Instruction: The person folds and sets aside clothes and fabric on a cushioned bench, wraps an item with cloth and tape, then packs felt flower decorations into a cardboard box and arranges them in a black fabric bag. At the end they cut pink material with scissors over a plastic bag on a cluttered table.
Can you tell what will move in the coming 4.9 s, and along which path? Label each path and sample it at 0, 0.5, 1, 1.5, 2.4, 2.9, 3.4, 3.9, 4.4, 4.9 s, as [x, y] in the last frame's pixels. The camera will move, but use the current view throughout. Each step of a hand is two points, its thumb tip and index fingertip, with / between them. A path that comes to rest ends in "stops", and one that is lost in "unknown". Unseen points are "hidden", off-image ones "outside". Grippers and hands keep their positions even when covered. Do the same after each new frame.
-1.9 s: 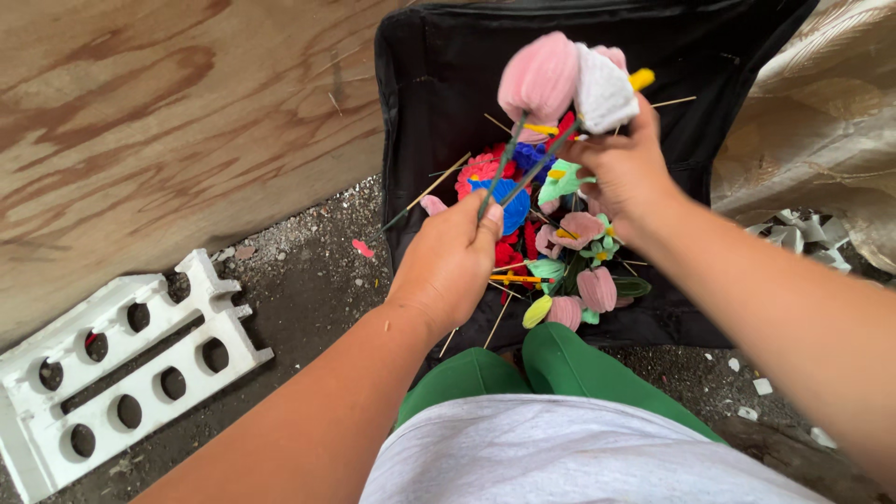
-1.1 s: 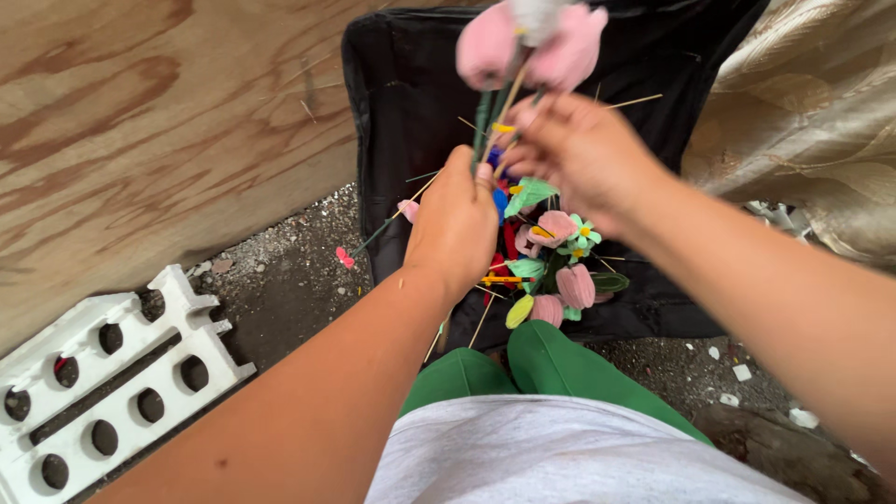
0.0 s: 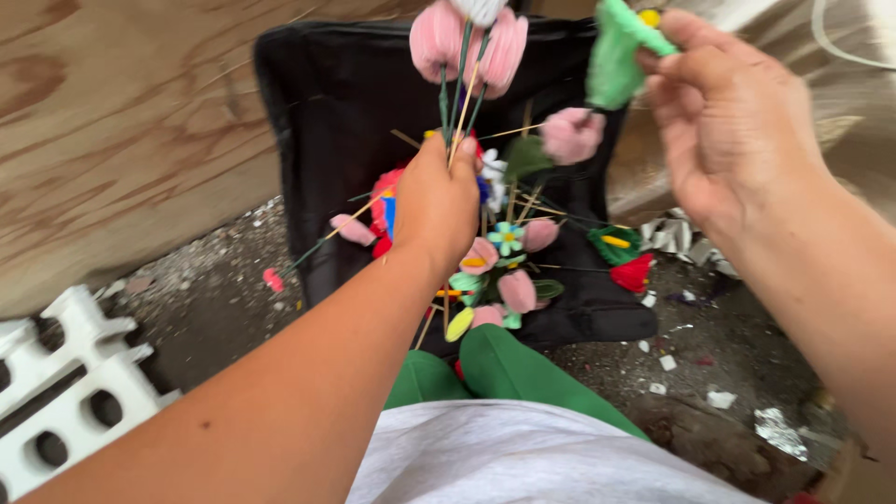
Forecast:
bunch of pink tulips and white lily: [468, 45] outside [415, 7] outside outside outside outside outside outside outside
light green calla lily: [620, 53] [532, 40] [504, 10] outside outside outside outside outside outside outside
left hand: [467, 138]/[468, 161] [484, 101]/[487, 126] [470, 66]/[484, 91] [629, 18]/[633, 36] outside outside [850, 483]/[846, 468] [795, 474]/[784, 451] [859, 429]/[846, 416] outside
right hand: [669, 57]/[666, 18] [590, 46]/[581, 11] [582, 178]/[542, 233] [705, 345]/[671, 369] outside outside outside [860, 503]/outside outside outside

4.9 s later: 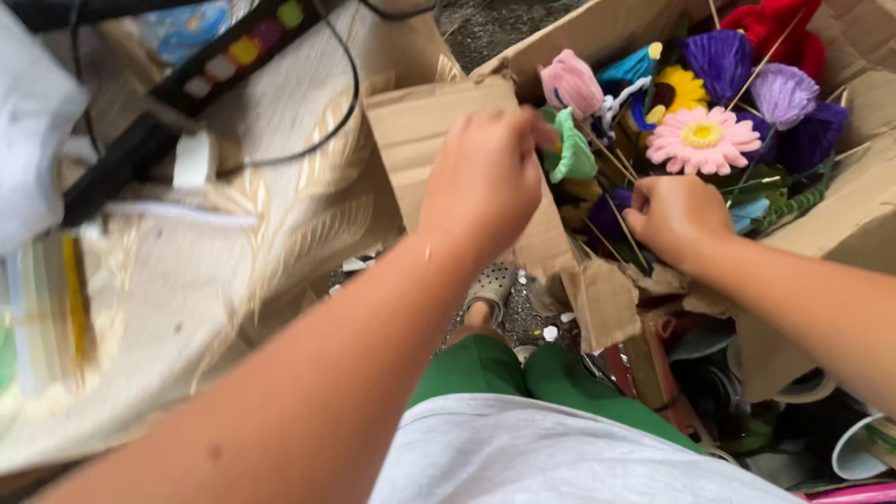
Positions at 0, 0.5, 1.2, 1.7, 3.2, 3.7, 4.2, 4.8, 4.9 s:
bunch of pink tulips and white lily: [574, 95] [707, 5] [851, 5] [851, 5] [851, 5] [851, 5] hidden hidden hidden
light green calla lily: [570, 148] [710, 182] [658, 149] [658, 149] [658, 149] [658, 149] [658, 149] hidden hidden
cardboard box of craft flowers: [693, 154] [666, 171] [656, 178] [721, 197] [718, 162] [760, 176] [738, 167] hidden hidden
left hand: [519, 155]/[537, 146] [589, 41]/[581, 19] [554, 104]/[533, 60] [655, 64]/[653, 47] [521, 159]/[501, 120] [564, 150]/[529, 88] [442, 368]/[424, 337] outside outside
right hand: [629, 215]/[642, 213] [722, 196]/[727, 186] [874, 198]/outside outside/[889, 314] [860, 417]/[881, 417] outside [572, 297]/[546, 272] outside outside

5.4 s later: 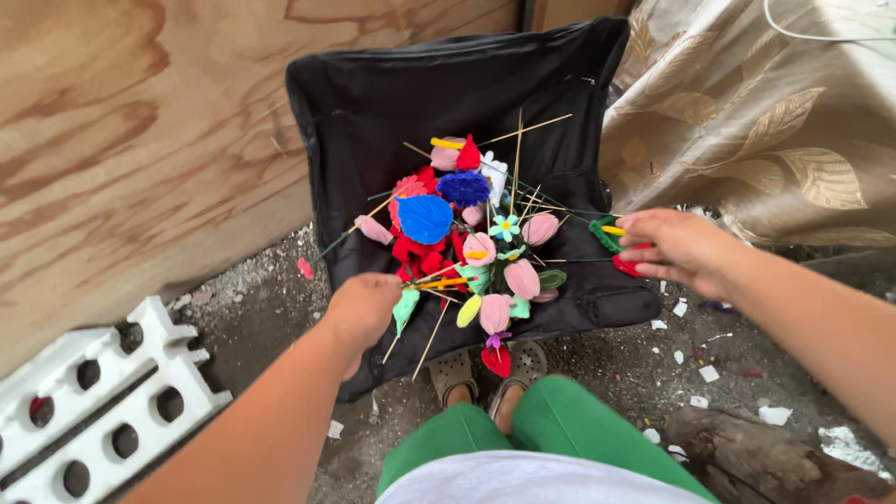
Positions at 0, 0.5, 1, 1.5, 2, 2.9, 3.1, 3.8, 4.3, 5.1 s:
large bunch of colorful craft flowers: [462, 231] [462, 231] [462, 231] [465, 228] [465, 219] [486, 68] outside outside outside outside
red calla lily on a stick: [629, 263] [629, 263] [629, 263] [629, 263] [629, 308] hidden hidden hidden [615, 208] [615, 208]
small pink flower with green stem: hidden hidden hidden [366, 329] [367, 343] [274, 213] hidden hidden hidden hidden
left hand: [398, 291]/[402, 286] [447, 257]/[445, 255] [393, 263]/[352, 280] [441, 253]/[430, 273] [457, 234]/[452, 250] [482, 97]/[469, 124] [568, 13]/[527, 53] outside [747, 8]/[675, 54] [432, 245]/[427, 247]
right hand: [626, 224]/[620, 226] [571, 181]/[569, 186] [522, 184]/[533, 203] [522, 185]/[513, 229] [505, 188]/[492, 209] [567, 39]/[532, 73] outside/[613, 9] outside outside [569, 219]/[566, 247]

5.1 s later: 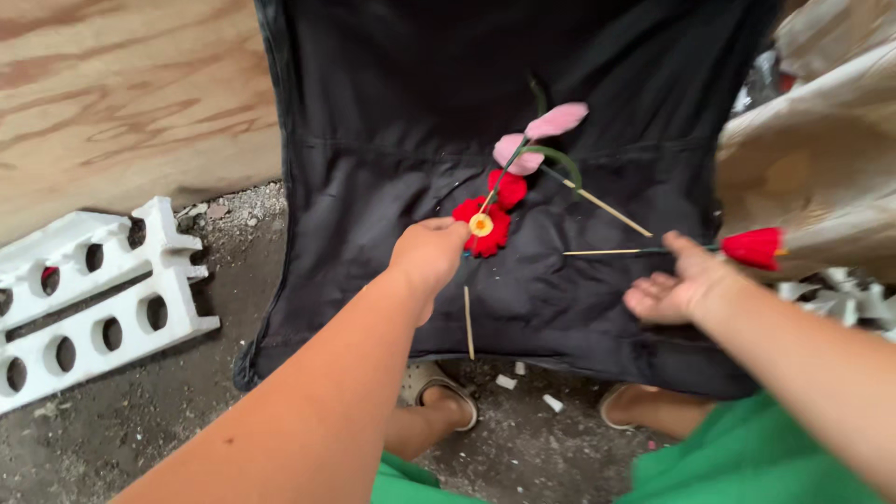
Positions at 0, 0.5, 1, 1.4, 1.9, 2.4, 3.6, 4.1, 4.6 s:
black fabric folding chair: [504, 161] [504, 161] [504, 161] [504, 161] [504, 161] [504, 161] [505, 151] [503, 172] [457, 72]
red calla lily on a stick: [752, 248] [653, 112] [608, 139] [534, 185] outside hidden hidden hidden hidden
small bunch of red daisy and pink tulips: [501, 196] [501, 196] [498, 199] [512, 223] outside hidden hidden hidden hidden
left hand: [468, 226]/[464, 226] [498, 279]/[496, 288] [484, 265]/[450, 239] [549, 285]/[527, 287] [790, 270]/[737, 279] [790, 239]/[764, 234] [321, 70]/[299, 37] [314, 341]/[295, 335] [509, 156]/[461, 104]
right hand: [665, 236]/[647, 271] [606, 202]/[605, 206] [552, 255]/[542, 250] [517, 251]/[513, 277] outside outside outside [720, 321]/[752, 339] [543, 101]/[578, 122]

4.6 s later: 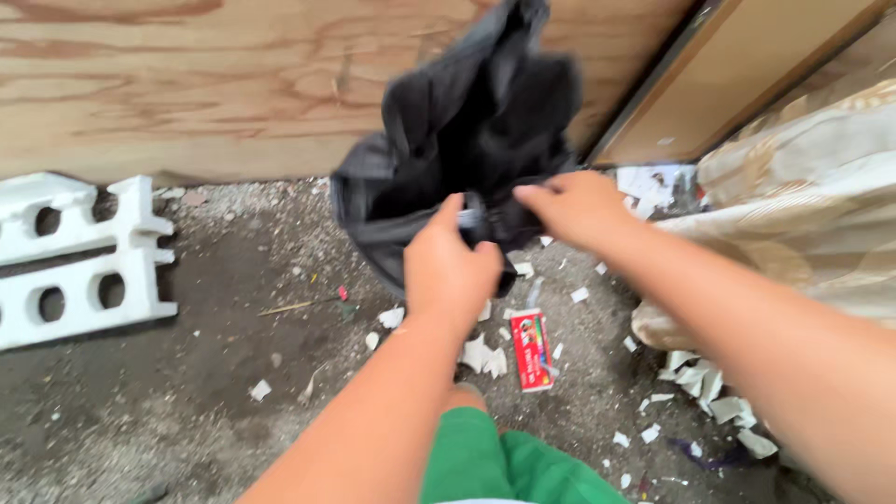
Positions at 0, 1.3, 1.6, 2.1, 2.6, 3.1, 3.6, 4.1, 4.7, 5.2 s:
black fabric folding chair: [455, 154] outside outside hidden hidden hidden hidden hidden hidden hidden
small pink flower with green stem: hidden hidden hidden hidden hidden hidden [335, 298] [350, 298] [495, 298] [645, 410]
left hand: [487, 236]/[457, 187] outside outside [212, 424]/[233, 411] [375, 312]/[387, 310] [381, 296]/[380, 296] [333, 310]/[312, 279] [341, 303]/[336, 293] [475, 313]/[489, 300] [611, 420]/[628, 406]
right hand: [517, 192]/[539, 210] outside outside [405, 384]/[392, 381] [459, 389]/[450, 377] [437, 368]/[432, 357] [449, 345]/[445, 335] [450, 351]/[446, 342] [485, 361]/[482, 350] [599, 458]/[605, 446]

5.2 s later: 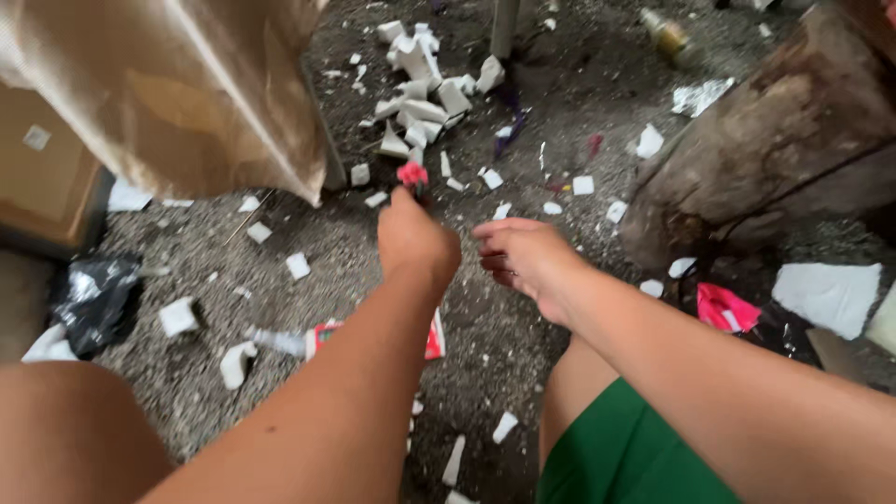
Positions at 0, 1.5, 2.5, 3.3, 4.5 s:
small pink flower with green stem: [412, 175] [433, 251] [514, 280] outside hidden
purple pipe cleaner: [511, 119] [511, 119] [500, 257] outside outside
bright pink scrap with clear plastic: [727, 308] hidden [673, 290] hidden hidden
left hand: [433, 223]/[413, 200] [433, 257]/[432, 269] [514, 295]/[517, 307] [692, 77]/[624, 17] unknown
right hand: [489, 240]/[474, 232] [494, 186]/[500, 181] [705, 304]/[728, 323] [798, 62]/[767, 89] unknown

